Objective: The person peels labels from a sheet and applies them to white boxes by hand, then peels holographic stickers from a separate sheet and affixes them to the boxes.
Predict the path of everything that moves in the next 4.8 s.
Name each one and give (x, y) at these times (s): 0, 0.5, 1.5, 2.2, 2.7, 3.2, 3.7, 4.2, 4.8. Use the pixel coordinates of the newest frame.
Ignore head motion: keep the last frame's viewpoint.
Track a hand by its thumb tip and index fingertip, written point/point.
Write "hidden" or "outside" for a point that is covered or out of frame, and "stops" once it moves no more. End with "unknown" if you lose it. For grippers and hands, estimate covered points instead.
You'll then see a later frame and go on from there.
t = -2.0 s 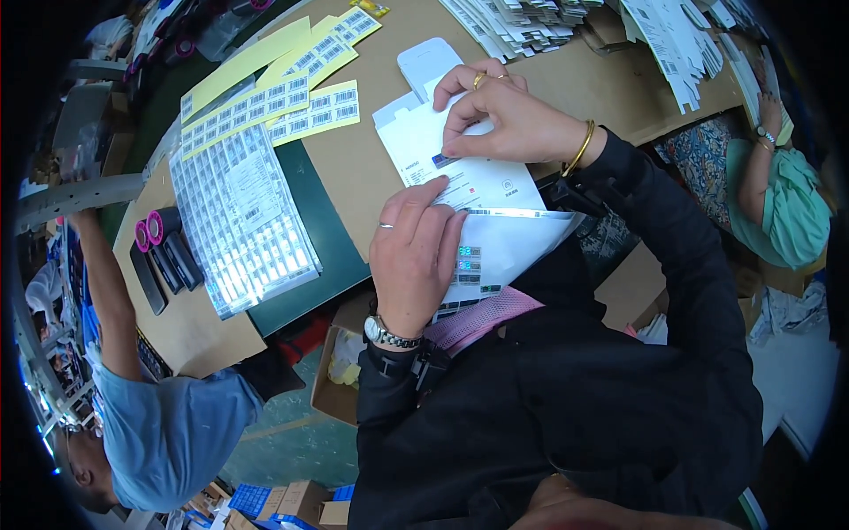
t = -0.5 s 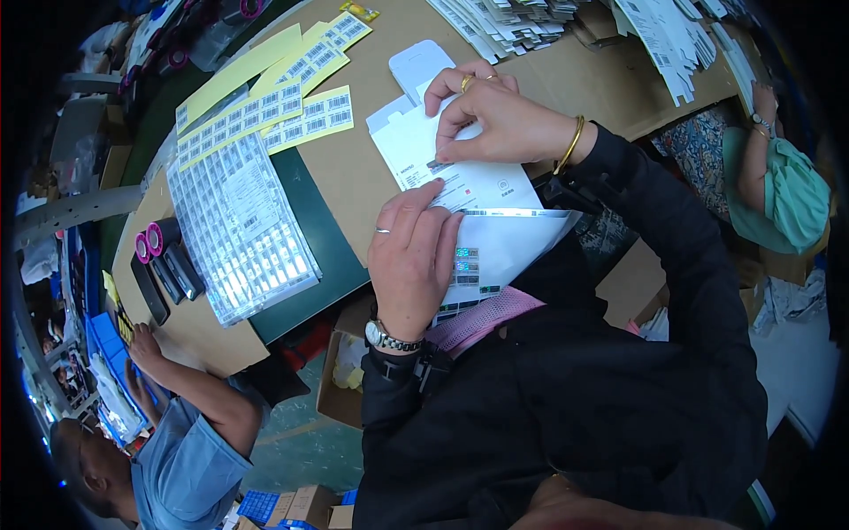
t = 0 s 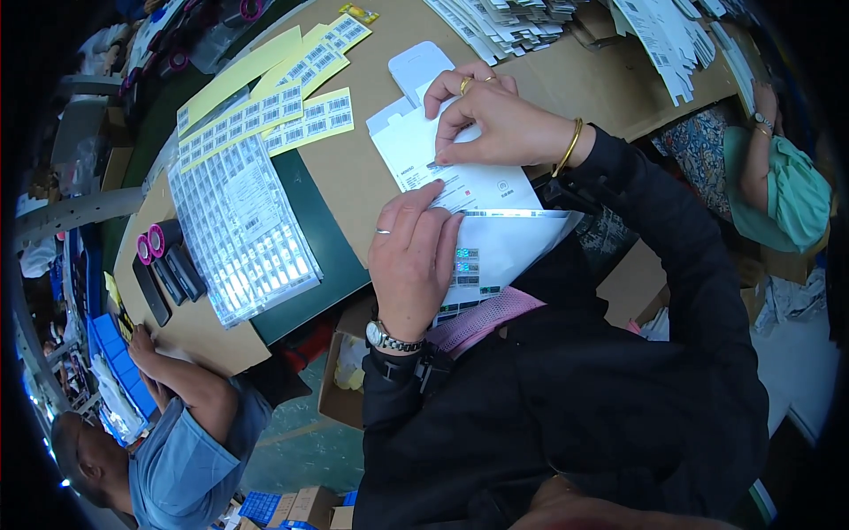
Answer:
flat white printed box: (439, 147) (439, 147) (450, 154) (465, 170) (456, 178) outside (631, 20) (665, 12) hidden
holographic sticker sheet: hidden hidden (498, 282) (516, 310) (520, 319) (531, 276) (521, 268) (508, 268) (517, 287)
small holographic sticker: (439, 166) (436, 164) (434, 163) (451, 192) (444, 211) outside outside hidden hidden
right hand: (450, 161)/(452, 158) (442, 150)/(423, 110) (516, 189)/(509, 155) (544, 206)/(530, 179) (551, 248)/(539, 230) (699, 57)/(689, 49) (663, 63)/(653, 62) (687, 69)/(682, 63) (583, 216)/(583, 184)

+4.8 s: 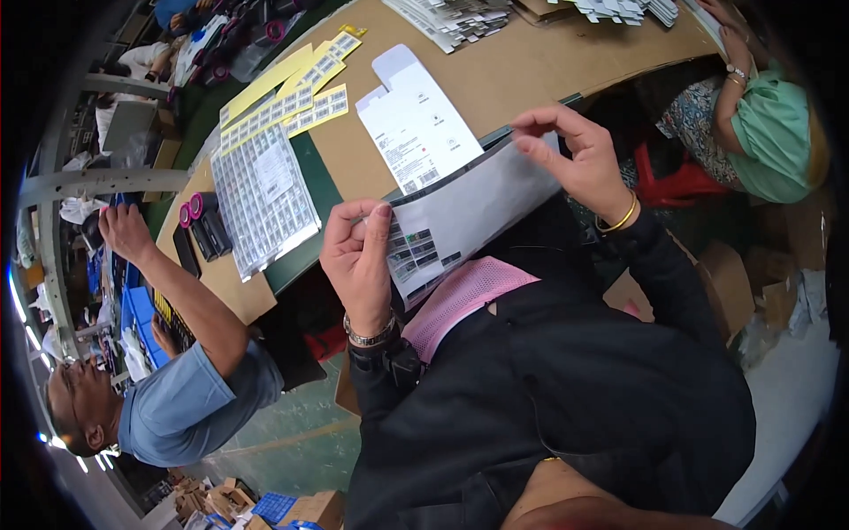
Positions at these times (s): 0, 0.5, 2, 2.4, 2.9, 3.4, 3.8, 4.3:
holographic sticker sheet: (467, 212) (463, 196) (459, 191) (462, 201) (463, 196) stops
small holographic sticker: hidden hidden (430, 187) (411, 121) (419, 118) (424, 116) (413, 122) (412, 138)
left hand: (382, 210)/(376, 204) (403, 213)/(395, 201) (395, 198)/(396, 194) (413, 192)/(404, 184) (427, 178)/(419, 178) (426, 177)/(418, 165) (424, 181)/(418, 175) (424, 183)/(417, 175)
right hand: (523, 146)/(517, 119) (472, 186)/(451, 147) (452, 187)/(448, 175) (441, 114)/(442, 109) (437, 109)/(439, 105) (438, 106)/(441, 102) (425, 113)/(427, 108) (420, 130)/(425, 128)

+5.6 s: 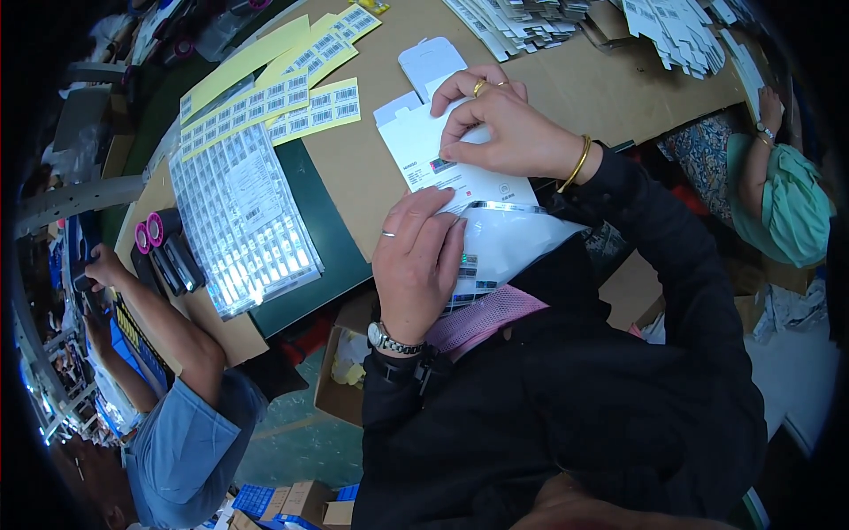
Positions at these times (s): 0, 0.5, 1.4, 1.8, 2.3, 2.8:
flat white printed box: (447, 143) (447, 143) (447, 143) (447, 143) (460, 157) (451, 163)
holographic sticker sheet: hidden hidden (504, 247) (499, 255) (511, 266) (501, 275)
small holographic sticker: (443, 163) (442, 162) (438, 161) (444, 160) (439, 160) (426, 156)
right hand: (451, 154)/(457, 155) (451, 157)/(455, 152) (436, 152)/(430, 114) (480, 144)/(476, 106) (532, 222)/(529, 182) (521, 229)/(511, 186)

